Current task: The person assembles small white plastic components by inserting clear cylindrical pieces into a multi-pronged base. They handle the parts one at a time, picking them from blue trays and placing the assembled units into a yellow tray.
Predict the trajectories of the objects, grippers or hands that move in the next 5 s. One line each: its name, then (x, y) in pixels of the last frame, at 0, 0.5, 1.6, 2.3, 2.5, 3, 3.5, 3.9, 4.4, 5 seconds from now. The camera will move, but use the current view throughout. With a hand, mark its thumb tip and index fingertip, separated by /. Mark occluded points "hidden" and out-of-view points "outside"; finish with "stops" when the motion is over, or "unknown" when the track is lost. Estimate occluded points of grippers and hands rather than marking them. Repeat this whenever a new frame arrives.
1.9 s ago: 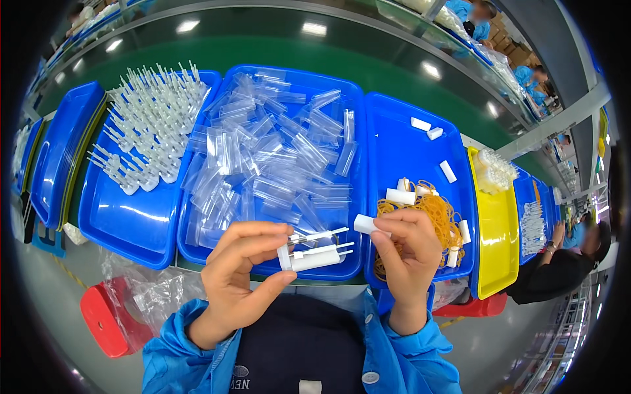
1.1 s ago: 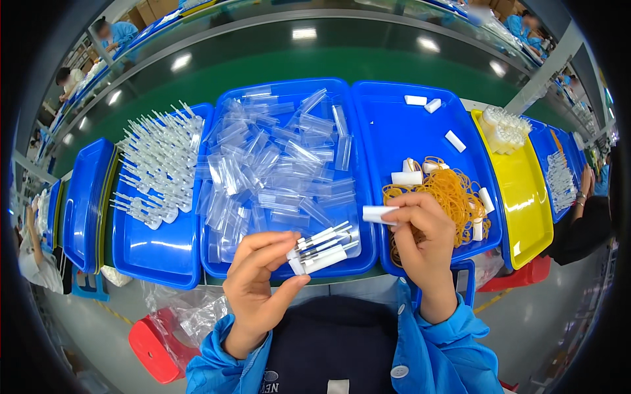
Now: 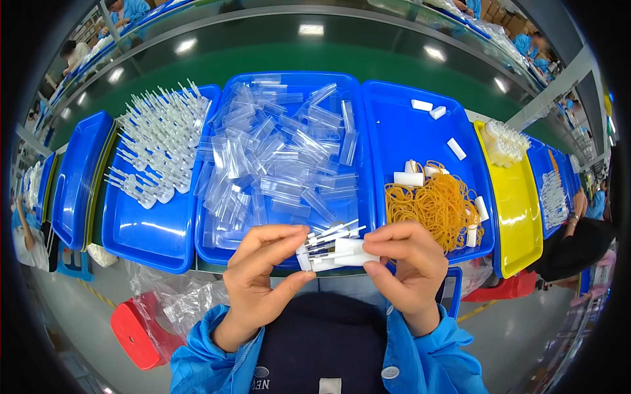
white multi-pronged base: (323, 250) (332, 256) (331, 242) (337, 255) (336, 248) (343, 248) (343, 247) (343, 252) (332, 239) (335, 236)
white plastic sleeve: (355, 251) (336, 259) hidden hidden hidden hidden hidden hidden hidden hidden
white plastic sleeve: (408, 179) (408, 179) (386, 225) (344, 251) (343, 246) (348, 243) hidden hidden hidden hidden
left hand: (313, 275)/(304, 234) (325, 276)/(322, 236) (316, 267)/(309, 232) (328, 278)/(322, 237) (326, 273)/(316, 232) (331, 272)/(326, 229) (333, 272)/(325, 225) (334, 272)/(329, 230) (317, 261)/(311, 224) (322, 263)/(312, 216)
right hand: (368, 262)/(367, 245) (347, 269)/(350, 260) (400, 223)/(403, 216) (354, 260)/(355, 239) (362, 258)/(363, 234) (372, 259)/(366, 234) (373, 244)/(364, 222) (371, 249)/(362, 231) (359, 261)/(349, 244) (481, 215)/(485, 215)

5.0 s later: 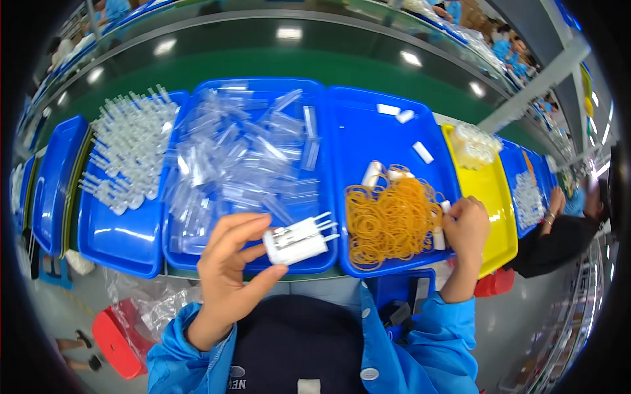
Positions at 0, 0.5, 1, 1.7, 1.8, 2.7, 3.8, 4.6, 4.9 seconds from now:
white multi-pronged base: (295, 241) (283, 243) (283, 239) (290, 245) (290, 246) (306, 258) (295, 246) (293, 244) (296, 248)
white plastic sleeve: (446, 208) (455, 197) (427, 209) (350, 235) (349, 234) (320, 261) hidden hidden hidden
white plastic sleeve: (423, 152) (423, 152) (423, 152) (423, 152) (423, 152) (423, 152) (420, 156) (346, 236) (339, 246)
left hand: (284, 267)/(271, 222) (273, 269)/(257, 233) (272, 266)/(255, 226) (277, 270)/(266, 231) (277, 270)/(266, 231) (291, 280)/(284, 239) (279, 269)/(270, 229) (280, 272)/(267, 229) (285, 275)/(274, 232)
right hand: (451, 216)/(454, 216) (456, 204)/(462, 204) (432, 211)/(438, 204) (363, 234)/(368, 222) (362, 233)/(365, 220) (336, 260)/(335, 250) (421, 161)/(427, 158) (361, 245)/(360, 235) (355, 255)/(354, 246)

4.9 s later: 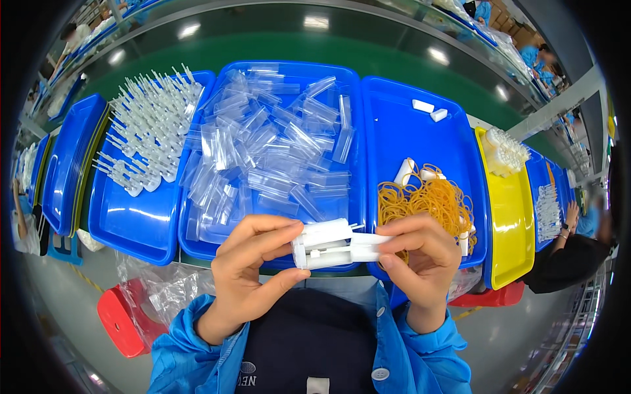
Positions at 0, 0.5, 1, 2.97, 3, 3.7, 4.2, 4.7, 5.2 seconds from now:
white multi-pronged base: (323, 245) (322, 248) (330, 260) (298, 238) (297, 237) (302, 240) (306, 243) (308, 247) (325, 233)
white plastic sleeve: (370, 247) (361, 258) (335, 266) hidden hidden hidden hidden hidden hidden
clear plastic sleeve: hidden hidden hidden (370, 238) (368, 238) (359, 242) (359, 241) (358, 241) (344, 216)
left hand: (308, 272)/(301, 227) (307, 276)/(299, 233) (316, 285)/(313, 239) (285, 261)/(285, 225) (285, 261)/(285, 225) (291, 262)/(288, 222) (298, 273)/(303, 240) (299, 274)/(304, 244) (323, 262)/(309, 225)
right hand: (383, 257)/(384, 247) (376, 264)/(375, 256) (349, 275)/(351, 262) (374, 244)/(397, 218) (371, 247)/(393, 220) (360, 251)/(375, 228) (362, 247)/(376, 224) (356, 245)/(366, 217) (304, 257)/(360, 198)

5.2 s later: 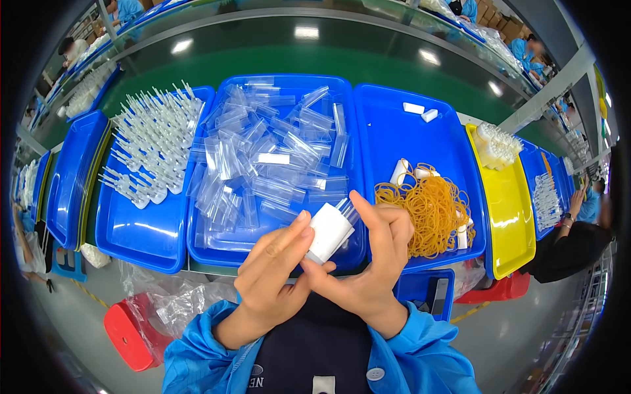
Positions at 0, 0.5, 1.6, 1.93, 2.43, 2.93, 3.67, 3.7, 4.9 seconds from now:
white multi-pronged base: (327, 232) (305, 224) (299, 242) (302, 242) (302, 238) (303, 241) (305, 240) (305, 241) (241, 227)
clear plastic sleeve: (344, 216) (313, 203) hidden hidden hidden hidden hidden hidden hidden
clear plastic sleeve: hidden hidden (375, 239) (362, 234) (358, 236) (353, 239) (341, 218) (340, 218) hidden
left hand: (327, 261)/(312, 225) (305, 248)/(286, 215) (299, 269)/(290, 229) (300, 270)/(294, 234) (303, 262)/(296, 230) (304, 268)/(305, 244) (309, 264)/(306, 236) (309, 263)/(306, 235) (244, 251)/(221, 209)
right hand: (309, 258)/(358, 197) (296, 251)/(327, 190) (392, 230)/(404, 212) (379, 229)/(393, 214) (370, 236)/(388, 221) (368, 236)/(384, 221) (303, 257)/(356, 199) (297, 258)/(355, 196) (318, 241)/(323, 219)

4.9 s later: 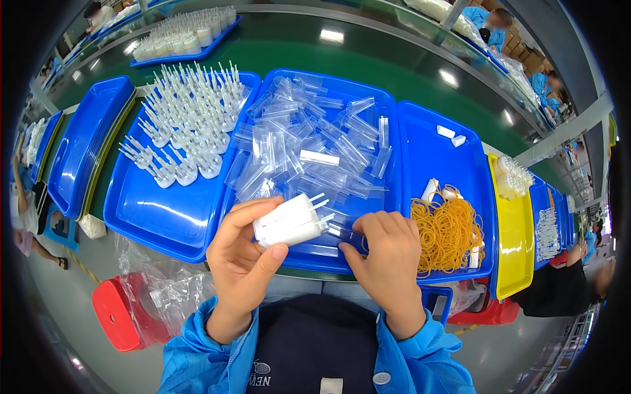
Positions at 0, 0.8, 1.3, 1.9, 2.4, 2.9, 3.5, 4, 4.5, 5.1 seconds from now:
white multi-pronged base: (288, 223) (329, 243) (338, 247) (338, 246) (335, 243) (345, 240) (291, 223) (312, 235) (330, 245) (332, 247)
clear plastic sleeve: (345, 231) (399, 240) (394, 246) (392, 244) (385, 241) (372, 218) hidden hidden hidden hidden
clear plastic sleeve: hidden hidden hidden hidden hidden hidden hidden (381, 234) (398, 233) (390, 245)
left hand: (286, 247)/(269, 202) (326, 267)/(321, 228) (333, 276)/(330, 238) (335, 270)/(343, 238) (331, 267)/(343, 243) (348, 264)/(340, 230) (297, 246)/(283, 203) (309, 260)/(300, 216) (327, 269)/(324, 228) (329, 271)/(329, 230)
right hand: (350, 245)/(360, 225) (416, 242)/(412, 223) (402, 247)/(409, 228) (395, 250)/(402, 231) (390, 244)/(391, 225) (331, 260)/(390, 199) (369, 218)/(377, 192) (393, 245)/(388, 221) (417, 240)/(419, 225) (394, 254)/(408, 227)

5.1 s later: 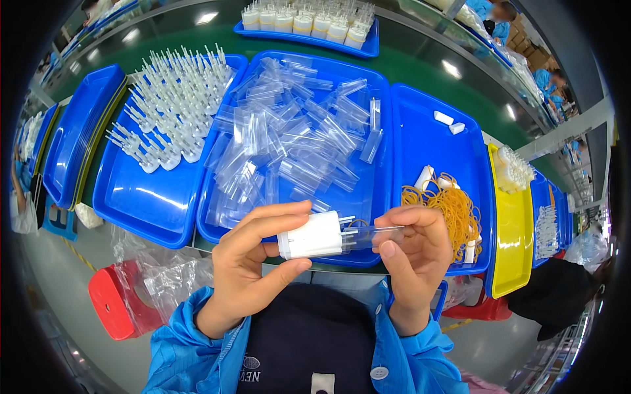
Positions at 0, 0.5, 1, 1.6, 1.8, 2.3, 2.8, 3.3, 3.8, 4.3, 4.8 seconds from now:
white multi-pronged base: (312, 236) (315, 236) (316, 237) (316, 239) (319, 241) (332, 234) (323, 230) (241, 197) (282, 220) (307, 235) (311, 235)
clear plastic sleeve: (376, 236) (373, 237) (373, 238) (372, 239) (370, 238) (371, 211) (339, 213) hidden hidden hidden hidden
clear plastic sleeve: hidden hidden hidden hidden hidden hidden hidden (315, 208) (361, 213) (368, 233) (366, 236)
left hand: (309, 262)/(308, 217) (312, 261)/(314, 227) (316, 264)/(323, 239) (316, 259)/(325, 240) (316, 262)/(326, 239) (321, 253)/(320, 208) (318, 250)/(296, 199) (248, 223)/(224, 180) (282, 248)/(273, 208) (302, 262)/(301, 224) (307, 259)/(309, 224)
right hand: (379, 246)/(396, 217) (374, 248)/(394, 222) (376, 247)/(396, 223) (375, 246)/(392, 222) (376, 244)/(384, 217) (310, 258)/(391, 185) (306, 255)/(354, 196) (320, 222)/(324, 199) (372, 224)/(377, 204) (388, 233)/(391, 214) (375, 236)/(383, 221)

